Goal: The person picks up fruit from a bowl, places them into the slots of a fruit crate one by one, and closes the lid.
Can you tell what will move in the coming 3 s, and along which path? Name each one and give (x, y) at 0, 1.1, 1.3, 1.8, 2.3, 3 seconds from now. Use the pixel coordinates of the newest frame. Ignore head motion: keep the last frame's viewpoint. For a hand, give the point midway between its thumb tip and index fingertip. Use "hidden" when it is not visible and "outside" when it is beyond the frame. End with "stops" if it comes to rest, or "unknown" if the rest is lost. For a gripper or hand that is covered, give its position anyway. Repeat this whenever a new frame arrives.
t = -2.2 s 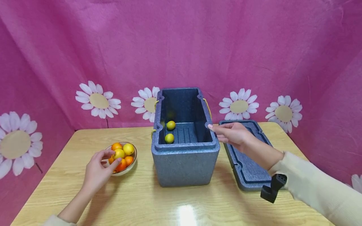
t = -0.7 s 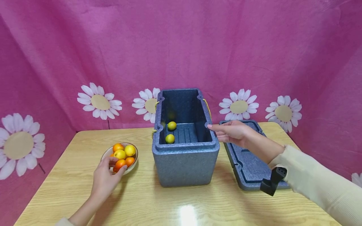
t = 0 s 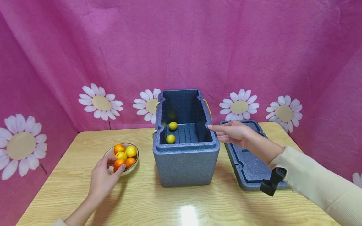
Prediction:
red-orange tangerine: (119, 165) (144, 124) (148, 119) (159, 110) (170, 103) (182, 93)
left hand: (126, 160) (148, 122) (152, 117) (162, 108) (173, 100) (186, 90)

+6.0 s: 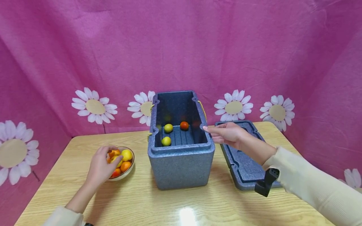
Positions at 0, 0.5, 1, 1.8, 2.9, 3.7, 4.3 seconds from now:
yellow lemon: (117, 161) (116, 161) (115, 161) (115, 159) (128, 140) (138, 124) (147, 114)
left hand: (125, 151) (123, 156) (123, 158) (122, 156) (136, 137) (143, 122) (151, 112)

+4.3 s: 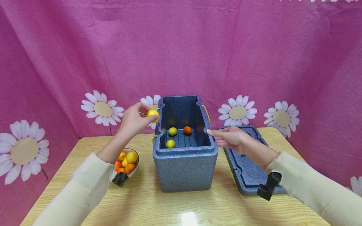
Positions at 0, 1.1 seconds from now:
yellow lemon: (153, 116) (181, 94)
left hand: (157, 114) (183, 92)

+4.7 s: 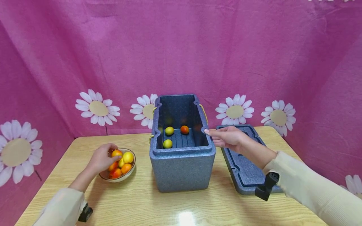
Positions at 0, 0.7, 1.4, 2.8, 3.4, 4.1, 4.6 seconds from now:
orange tangerine: (117, 154) (117, 155) (118, 151) (135, 133) (153, 113) (173, 98) (181, 94)
left hand: (124, 152) (124, 153) (126, 149) (141, 131) (158, 111) (176, 96) (184, 92)

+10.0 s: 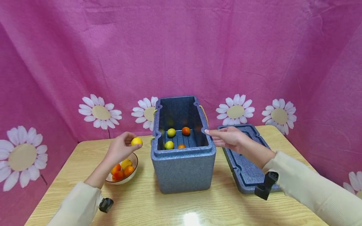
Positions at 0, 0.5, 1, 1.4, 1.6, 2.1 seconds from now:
yellow lemon: (136, 143) (141, 133) (147, 121) (159, 109) (165, 105) (175, 96)
left hand: (142, 140) (147, 131) (152, 119) (163, 107) (169, 103) (178, 95)

